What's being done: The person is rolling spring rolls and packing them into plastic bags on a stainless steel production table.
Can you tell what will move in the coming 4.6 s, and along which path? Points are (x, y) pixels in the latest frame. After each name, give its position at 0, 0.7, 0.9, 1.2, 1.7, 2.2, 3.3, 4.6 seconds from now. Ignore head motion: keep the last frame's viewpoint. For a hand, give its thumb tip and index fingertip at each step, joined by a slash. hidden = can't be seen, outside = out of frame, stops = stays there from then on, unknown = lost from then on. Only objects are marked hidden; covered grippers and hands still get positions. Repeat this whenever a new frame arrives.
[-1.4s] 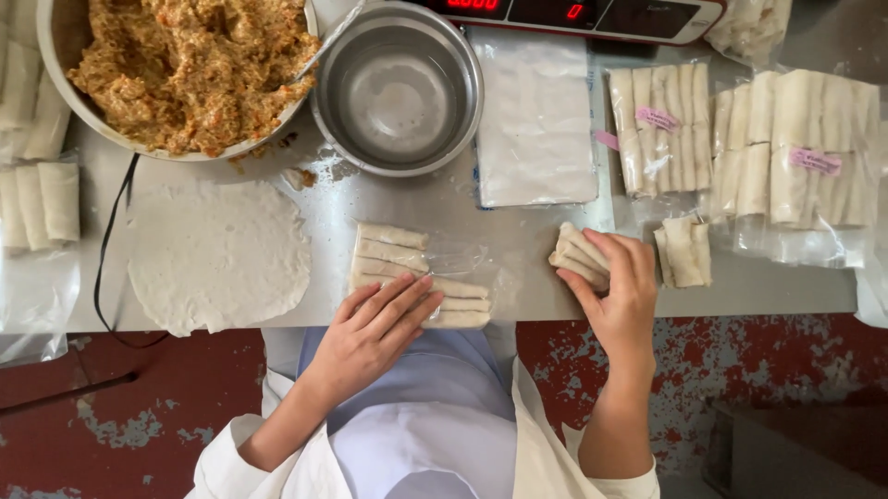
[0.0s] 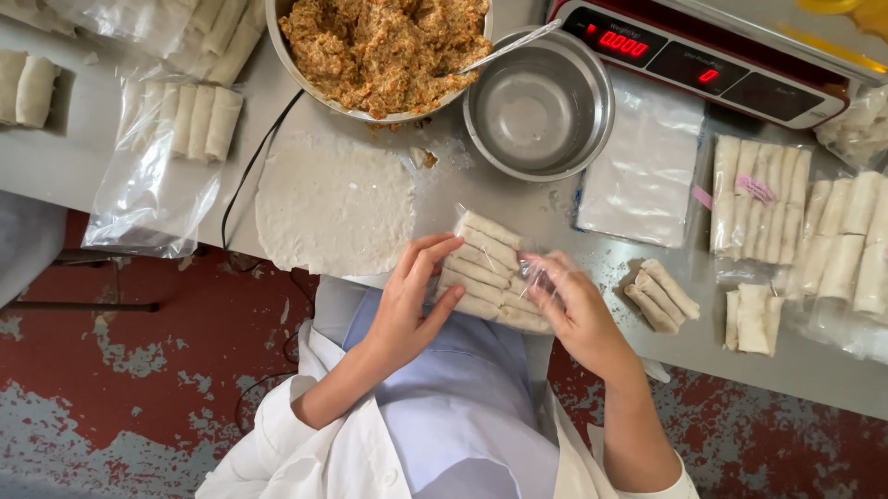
pair of spring rolls: (487, 252) (486, 257) (485, 257) (490, 253) (492, 253) (491, 258) (493, 256) (518, 266)
left hand: (458, 285)/(461, 242) (459, 283)/(460, 243) (459, 287)/(460, 247) (462, 289)/(459, 247) (461, 290)/(458, 249) (462, 292)/(459, 251) (462, 290)/(459, 251) (487, 286)/(494, 227)
right hand: (534, 289)/(519, 264) (537, 296)/(506, 290) (536, 304)/(502, 289) (539, 296)/(510, 272) (542, 305)/(511, 267) (543, 302)/(524, 257) (532, 323)/(503, 289) (564, 325)/(537, 285)

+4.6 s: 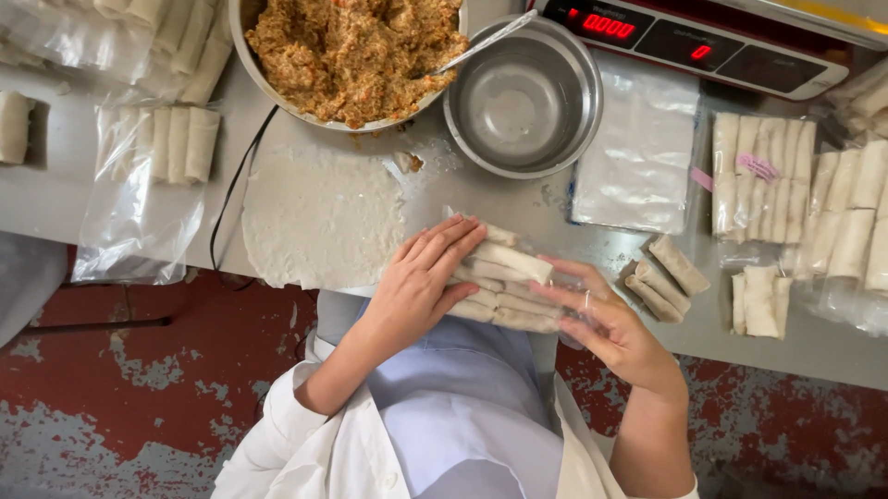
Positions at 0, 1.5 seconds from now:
pair of spring rolls: (512, 265) (730, 324)
right hand: (563, 323)/(533, 285) (704, 320)/(747, 313)

